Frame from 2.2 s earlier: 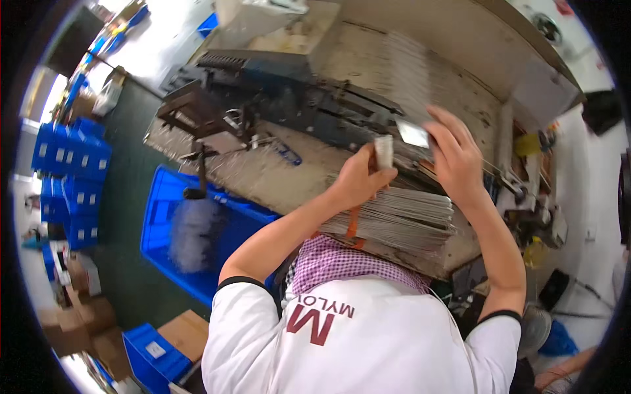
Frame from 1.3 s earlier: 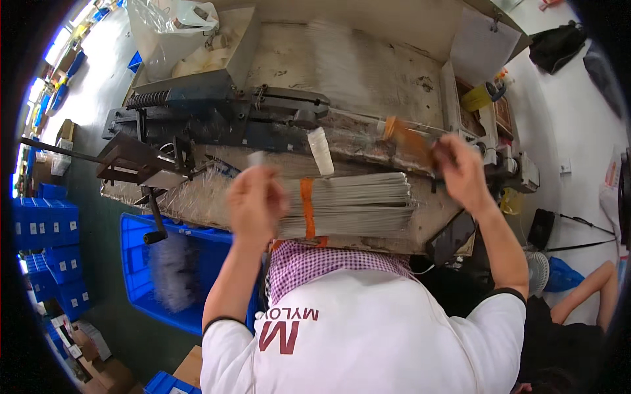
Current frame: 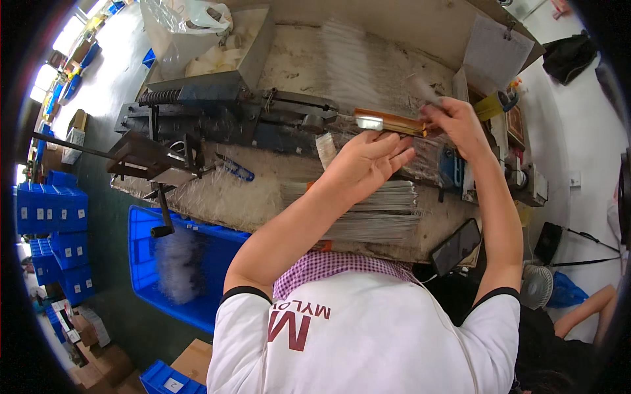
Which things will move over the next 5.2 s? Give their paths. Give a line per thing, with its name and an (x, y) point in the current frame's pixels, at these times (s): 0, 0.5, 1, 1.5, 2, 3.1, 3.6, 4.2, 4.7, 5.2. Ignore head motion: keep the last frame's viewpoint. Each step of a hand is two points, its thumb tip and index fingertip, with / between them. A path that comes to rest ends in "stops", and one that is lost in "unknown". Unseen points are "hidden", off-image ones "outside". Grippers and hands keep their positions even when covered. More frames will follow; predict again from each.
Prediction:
flat metal blade: (425, 91) (406, 137) (390, 116) (390, 130) (373, 124) (415, 132) (414, 128) (402, 132) (451, 182) (472, 212)
grooved wooden holder: (390, 121) (381, 122) (377, 120) (380, 121) (376, 118) (378, 118) (378, 118) (375, 122) (381, 147) (382, 154)
white bristle tuft: (370, 123) (367, 124) (369, 123) (368, 123) (352, 121) (373, 125) (374, 124) (370, 127) (389, 128) (389, 128)
left hand: (391, 133)/(400, 129) (385, 154)/(386, 128) (384, 153)/(380, 122) (378, 148)/(376, 122) (378, 147)/(373, 120) (380, 146)/(373, 120) (381, 147)/(371, 115) (378, 149)/(374, 122) (385, 161)/(365, 144) (199, 209)/(160, 212)
right hand: (422, 113)/(419, 115) (430, 143)/(428, 138) (410, 127)/(410, 121) (424, 136)/(423, 132) (403, 129)/(402, 125) (428, 156)/(422, 128) (425, 155)/(421, 123) (411, 165)/(410, 131) (460, 187)/(462, 172) (482, 216)/(481, 207)

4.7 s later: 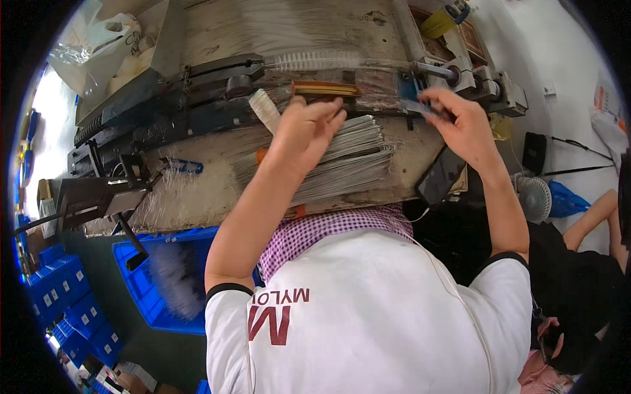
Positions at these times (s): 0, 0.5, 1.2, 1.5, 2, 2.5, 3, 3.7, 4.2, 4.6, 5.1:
flat metal blade: (418, 107) (451, 137) (411, 18) (386, 26) outside (422, 56) (345, 67) (279, 61) (305, 69) (312, 22) (269, 89)
white-wrapped clamp lever: (265, 110) (265, 110) (265, 110) (279, 93) (235, 123) (235, 123) (235, 123) (264, 108) (265, 113) stops
folded metal brush wire: hidden (419, 143) outside (320, 9) outside (359, 45) (313, 63) (339, 60) (329, 63) stops
left hand: (333, 103)/(309, 92) (157, 223)/(123, 243) (231, 184)/(193, 175) (286, 83)/(307, 106) (281, 162)/(317, 141) (289, 40)/(312, 44) (269, 75)/(293, 70) (290, 99)/(285, 102) (284, 110)/(272, 107) (285, 113)/(272, 110) (293, 118)/(265, 110)
right hand: (430, 111)/(428, 94) (463, 139)/(459, 130) (419, 30)/(418, 22) (388, 39)/(387, 37) (339, 3)/(345, 2) (433, 57)/(425, 47) (336, 74)/(327, 67) (280, 68)/(277, 66) (328, 45)/(311, 45) (319, 29)/(314, 25) (276, 86)/(260, 70)

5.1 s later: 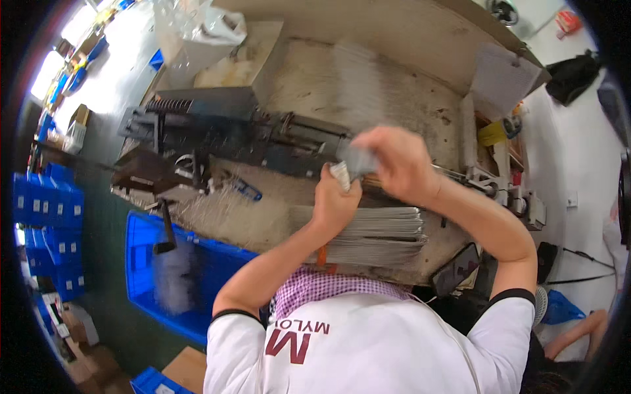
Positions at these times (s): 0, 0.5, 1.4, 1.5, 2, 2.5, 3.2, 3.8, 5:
flat metal blade: (359, 161) (366, 226) (469, 134) (468, 137) (427, 127) (429, 133) (389, 177) (393, 145) (387, 147)
grooved wooden holder: (395, 180) (395, 180) (448, 123) (447, 127) (404, 134) (406, 151) (402, 146) (394, 142) (390, 140)
white bristle tuft: hidden (216, 180) (386, 155) (429, 161) (385, 145) (384, 149) (386, 150) (387, 150) (379, 145)
left hand: (357, 184)/(335, 167) (276, 183)/(274, 174) (382, 167)/(390, 175) (422, 169)/(426, 179) (388, 148)/(393, 163) (407, 159)/(411, 161) (400, 180)/(399, 152) (399, 179)/(398, 147) (398, 174)/(397, 151)
right hand: (365, 160)/(359, 142) (376, 213)/(364, 206) (465, 152)/(467, 146) (467, 147)/(469, 142) (435, 136)/(438, 137) (433, 149)/(430, 150) (417, 182)/(416, 176) (419, 154)/(419, 146) (414, 151)/(413, 148)

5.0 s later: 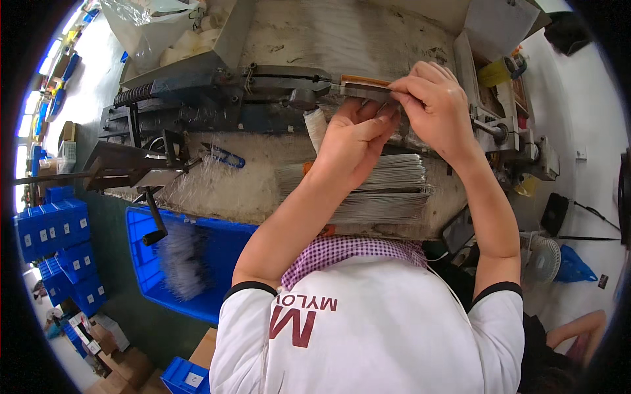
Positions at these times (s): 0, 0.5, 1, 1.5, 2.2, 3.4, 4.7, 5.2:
flat metal blade: (370, 92) (372, 96) (396, 96) (379, 95) (373, 91) hidden hidden (422, 192)
grooved wooden holder: (373, 84) (377, 86) (381, 88) (375, 86) (379, 88) (376, 92) (385, 121) (385, 121)
white bristle tuft: (360, 91) (369, 89) (368, 92) (356, 93) (365, 98) (391, 84) (442, 121) (442, 121)
left hand: (387, 120)/(382, 95) (388, 126)/(382, 96) (384, 122)/(378, 92) (385, 123)/(379, 92) (388, 121)/(377, 88) (385, 118)/(373, 86) (371, 207)/(379, 176) (367, 206)/(377, 177)
right hand: (402, 92)/(400, 89) (403, 108)/(400, 101) (425, 99)/(426, 92) (409, 97)/(409, 91) (407, 100)/(404, 92) (417, 139)/(413, 99) (352, 255)/(351, 247) (418, 198)/(432, 184)

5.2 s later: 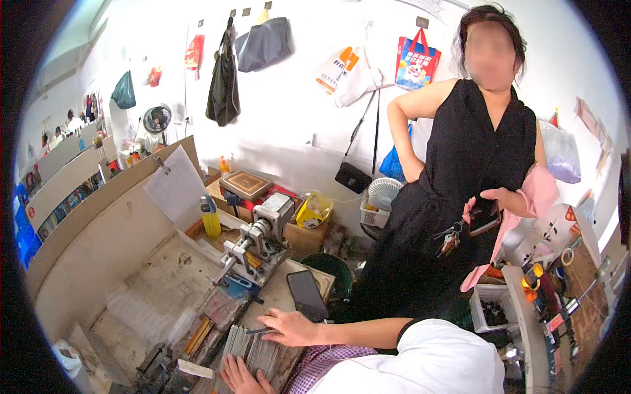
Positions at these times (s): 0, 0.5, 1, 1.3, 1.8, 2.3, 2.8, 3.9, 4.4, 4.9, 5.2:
flat metal blade: (261, 331) (256, 327) (255, 319) (252, 322) (257, 312) (302, 290) hidden (164, 281) (163, 297) (210, 269) (200, 306)
white-wrapped clamp lever: (195, 369) (195, 369) (195, 369) (195, 369) (195, 369) (195, 369) (195, 375) (184, 385) stops
white bristle tuft: (182, 324) (182, 324) (182, 324) (182, 324) (182, 324) (182, 324) (182, 324) (144, 314) hidden hidden hidden
folded metal brush wire: (198, 303) (198, 303) (198, 303) (198, 303) (198, 303) (198, 303) hidden (165, 296) hidden hidden hidden
folded metal brush wire: hidden hidden hidden hidden hidden hidden hidden (97, 276) (118, 308) (198, 300) (186, 323)
right hand: (264, 336)/(259, 321) (257, 332)/(256, 324) (259, 325)/(259, 322) (268, 321)/(264, 318) (279, 307)/(272, 300) (318, 283)/(315, 281) (283, 268)/(282, 266) (166, 282)/(162, 279) (168, 303)/(166, 302) (221, 264)/(218, 264) (204, 298)/(193, 300)

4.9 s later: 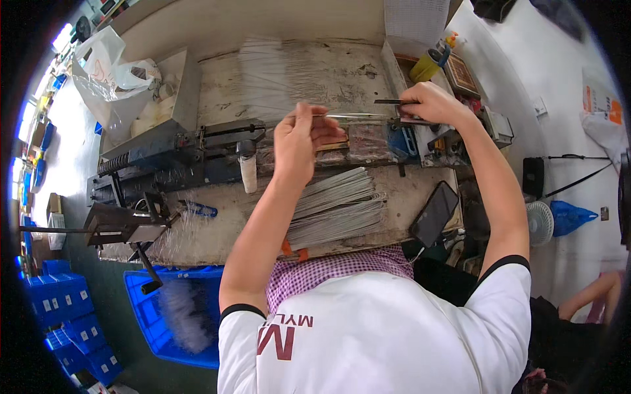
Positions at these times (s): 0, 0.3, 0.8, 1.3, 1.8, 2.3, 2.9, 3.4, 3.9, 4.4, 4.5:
flat metal blade: (392, 101) (355, 123) (289, 125) (279, 130) hidden hidden hidden hidden hidden (384, 85) (382, 83)
grooved wooden holder: (330, 145) (330, 145) (330, 145) (330, 145) (330, 145) (330, 145) (330, 145) (330, 145) (326, 148) (353, 88) (351, 88)
white-wrapped clamp lever: (248, 173) (248, 173) (248, 173) (270, 159) (270, 173) stops
white bristle tuft: hidden hidden hidden hidden hidden hidden (176, 215) (176, 215) (176, 218) (358, 121) (364, 122)
folded metal brush wire: (357, 116) (327, 125) (339, 124) (339, 120) (321, 126) stops
left hand: (300, 103)/(321, 109) (278, 122)/(303, 124) (253, 168)/(267, 163) (294, 160)/(287, 157) (165, 254)/(138, 273) (143, 278)/(137, 280) (157, 217)/(124, 239) (180, 225)/(192, 222) (175, 222)/(187, 222) (349, 125)/(361, 138) (358, 123)/(366, 138)
right hand: (408, 109)/(405, 106) (366, 120)/(355, 112) (287, 130)/(285, 126) (293, 124)/(288, 116) (354, 144)/(337, 128) (351, 136)/(349, 128) (356, 132)/(358, 128) (355, 134)/(356, 128) (358, 145)/(358, 137) (383, 93)/(380, 89) (378, 96)/(374, 92)

